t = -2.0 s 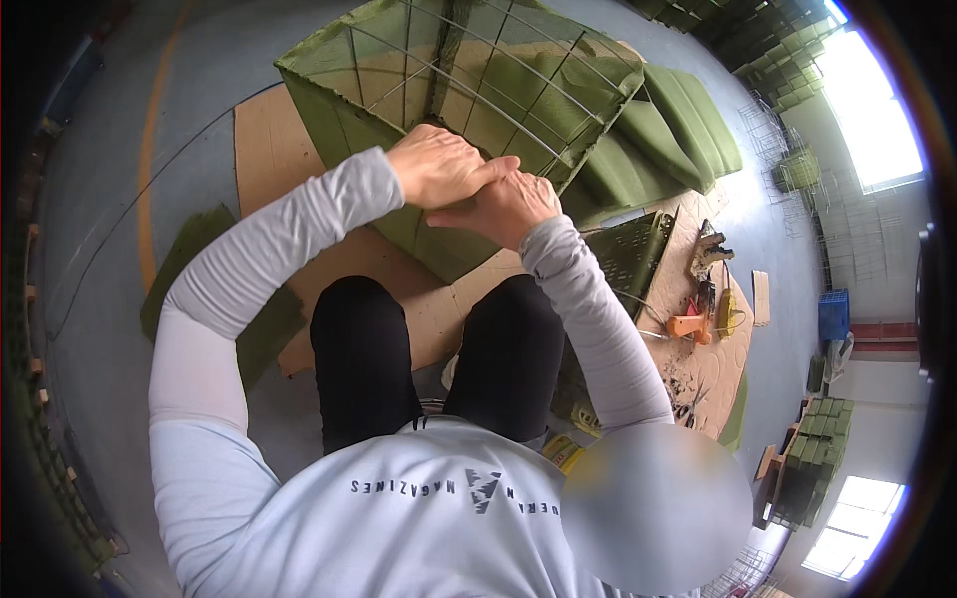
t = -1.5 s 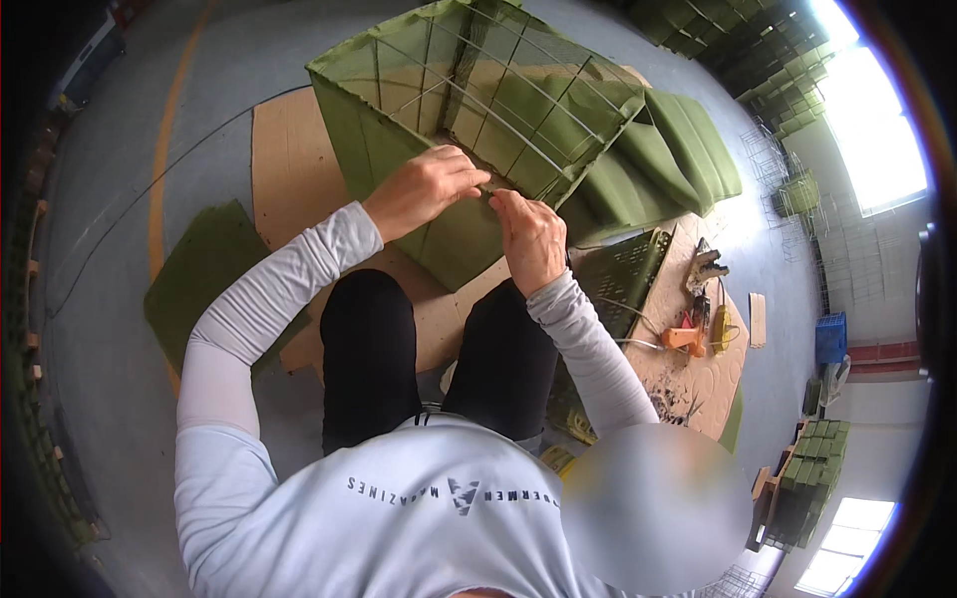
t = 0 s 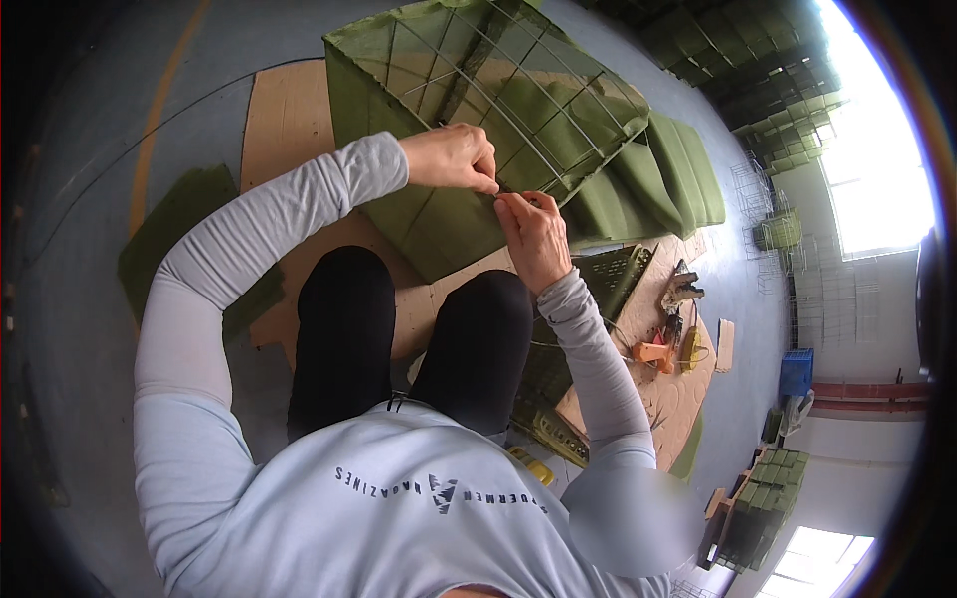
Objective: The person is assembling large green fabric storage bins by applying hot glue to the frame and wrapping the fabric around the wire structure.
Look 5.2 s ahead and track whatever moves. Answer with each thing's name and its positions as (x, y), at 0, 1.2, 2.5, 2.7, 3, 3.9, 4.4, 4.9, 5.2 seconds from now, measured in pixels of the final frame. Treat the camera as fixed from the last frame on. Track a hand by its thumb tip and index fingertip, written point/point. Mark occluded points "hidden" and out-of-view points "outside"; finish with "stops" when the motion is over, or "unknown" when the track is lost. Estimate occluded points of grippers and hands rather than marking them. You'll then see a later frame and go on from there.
green fabric-covered wire bin: (476, 123) (487, 123) (470, 119) (468, 113) (448, 108) (447, 103) (455, 106) (450, 105) (427, 104)
left hand: (488, 193)/(483, 184) (453, 155)/(460, 151) (454, 223)/(444, 212) (401, 193)/(378, 188) (371, 180)/(378, 151) (427, 165)/(426, 156) (432, 160)/(421, 153) (436, 149)/(426, 146) (397, 151)/(380, 148)
right hand: (498, 204)/(504, 206) (524, 230)/(525, 210) (498, 183)/(489, 172) (545, 175)/(541, 148) (475, 169)/(463, 150) (450, 166)/(448, 148) (486, 161)/(496, 132) (518, 160)/(521, 141) (447, 157)/(469, 142)

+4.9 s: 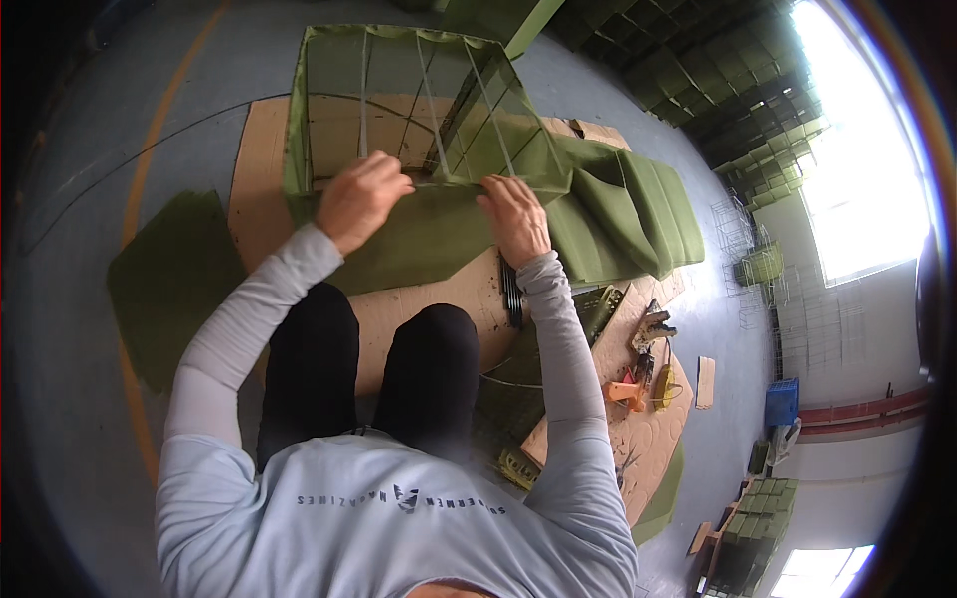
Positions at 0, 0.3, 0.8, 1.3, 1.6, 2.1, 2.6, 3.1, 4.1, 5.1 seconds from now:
green fabric-covered wire bin: (419, 149) (397, 148) (387, 142) (388, 176) (387, 184) (391, 171) (396, 146) (393, 146) (440, 159) (458, 223)
left hand: (403, 191)/(394, 188) (367, 191)/(352, 188) (422, 204)/(398, 163) (393, 155)/(371, 114) (390, 179)/(367, 140) (398, 135)/(388, 114) (422, 138)/(400, 171) (329, 161)/(308, 143) (415, 35)/(400, 48) (456, 91)/(430, 93)
right hand: (482, 203)/(485, 184) (414, 199)/(437, 185) (411, 189)/(428, 154) (427, 165)/(443, 139) (407, 184)/(440, 167) (427, 141)/(444, 130) (413, 162)/(411, 177) (424, 171)/(460, 134) (474, 171)/(462, 175) (632, 385)/(626, 383)

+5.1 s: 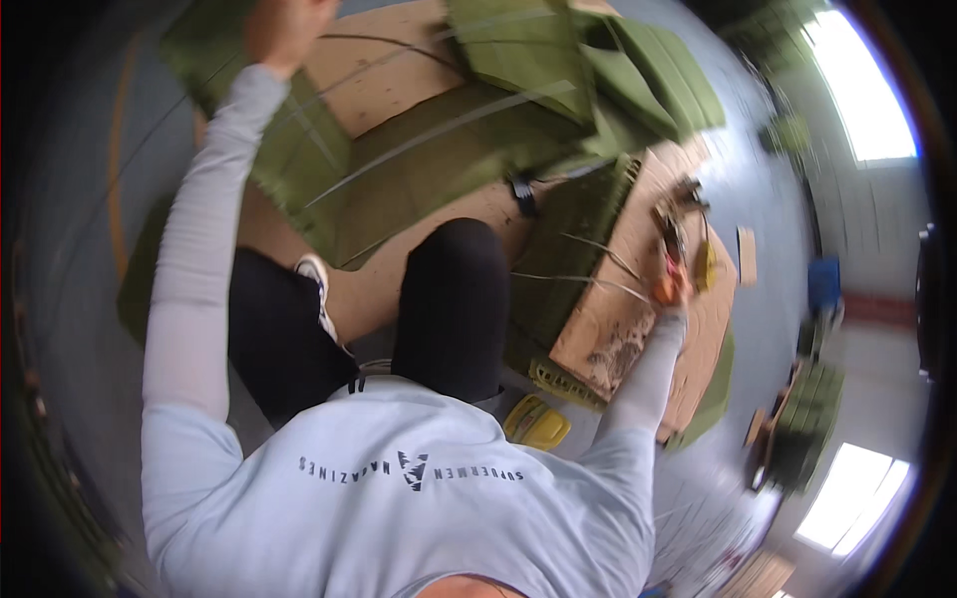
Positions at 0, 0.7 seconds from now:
green fabric-covered wire bin: (396, 120) (354, 194)
orange hot glue gun: (670, 266) (501, 310)
left hand: outside/(310, 0) (289, 56)/(259, 100)
right hand: (665, 259)/(658, 258) (483, 356)/(465, 318)

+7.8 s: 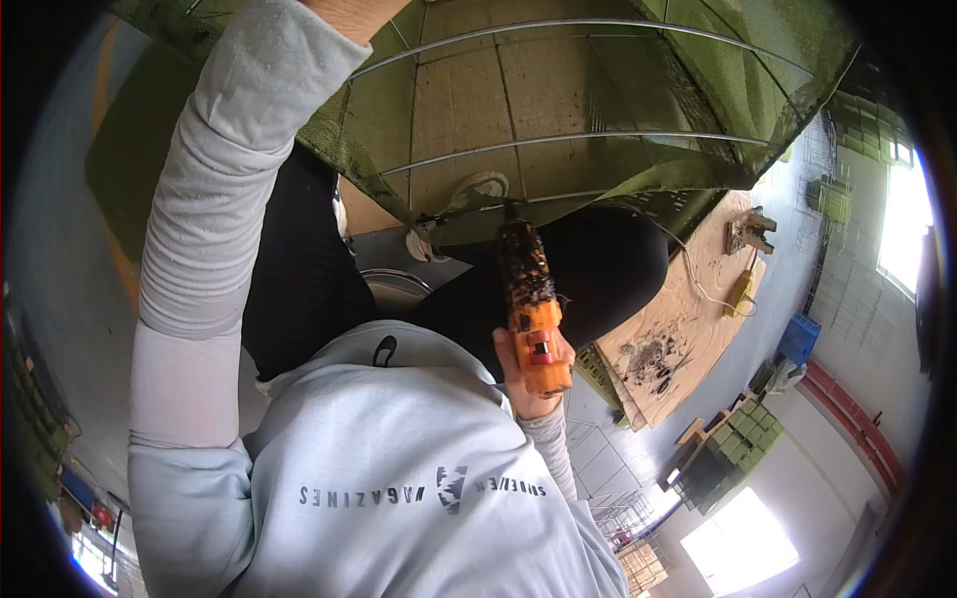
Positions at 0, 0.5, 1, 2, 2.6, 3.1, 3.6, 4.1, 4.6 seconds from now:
green fabric-covered wire bin: (516, 93) (522, 91) (529, 90) (529, 81) (535, 88) (526, 84) (526, 94) stops
orange hot glue gun: (532, 306) (568, 314) (569, 305) (637, 294) (612, 301) (628, 293) (602, 304) (626, 298) (623, 303)
right hand: (495, 334)/(513, 327) (523, 334)/(534, 326) (526, 327)/(539, 321) (584, 304)/(600, 305) (565, 319)/(581, 324) (576, 310)/(592, 310) (554, 324)/(568, 324) (576, 312)/(585, 315) (572, 324)/(586, 315)

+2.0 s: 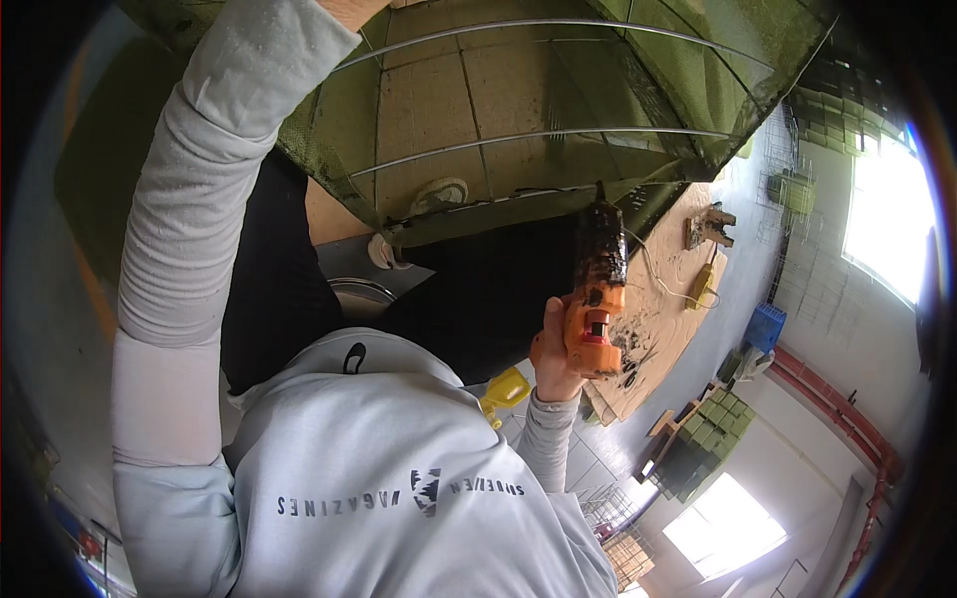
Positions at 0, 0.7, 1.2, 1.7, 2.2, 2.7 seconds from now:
orange hot glue gun: (598, 290) (574, 299) (589, 290) (564, 302) (587, 295) (585, 300)
right hand: (546, 303)/(562, 303) (528, 318)/(544, 322) (539, 308)/(554, 308) (518, 324)/(532, 323) (539, 311)/(548, 313) (536, 323)/(549, 313)

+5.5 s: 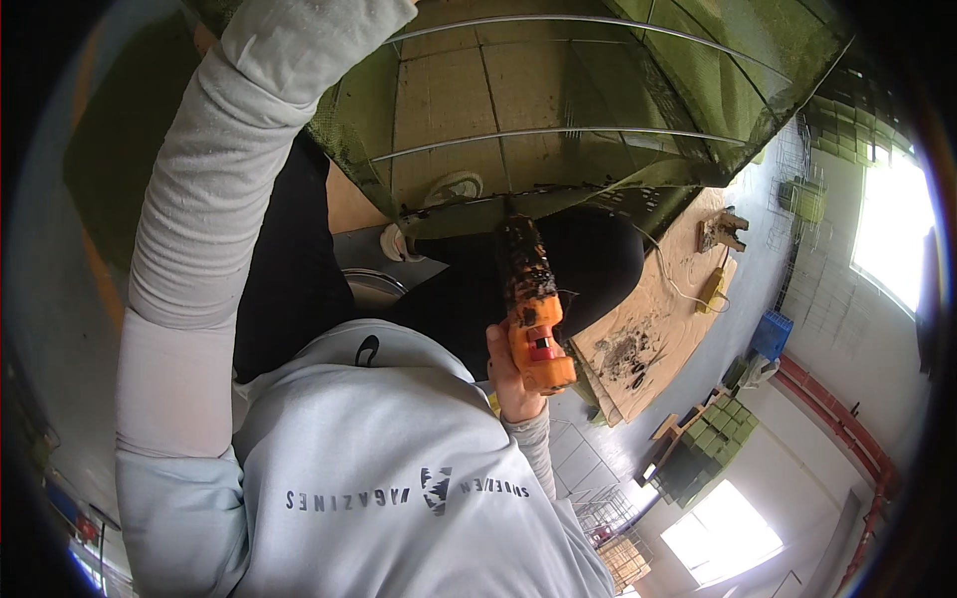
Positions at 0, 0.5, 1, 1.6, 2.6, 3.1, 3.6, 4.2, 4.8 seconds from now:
green fabric-covered wire bin: hidden hidden (507, 93) (508, 97) (507, 99) (508, 96) (507, 93) (507, 90) (555, 43)
orange hot glue gun: (531, 303) (536, 302) (543, 298) (540, 299) (512, 309) (494, 307) (460, 308) (477, 302) (654, 371)
right hand: (484, 332)/(500, 328) (486, 329)/(502, 324) (498, 331)/(513, 327) (496, 331)/(511, 326) (479, 337)/(497, 329) (463, 338)/(480, 329) (438, 347)/(454, 330) (450, 334)/(466, 323) (665, 365)/(658, 349)

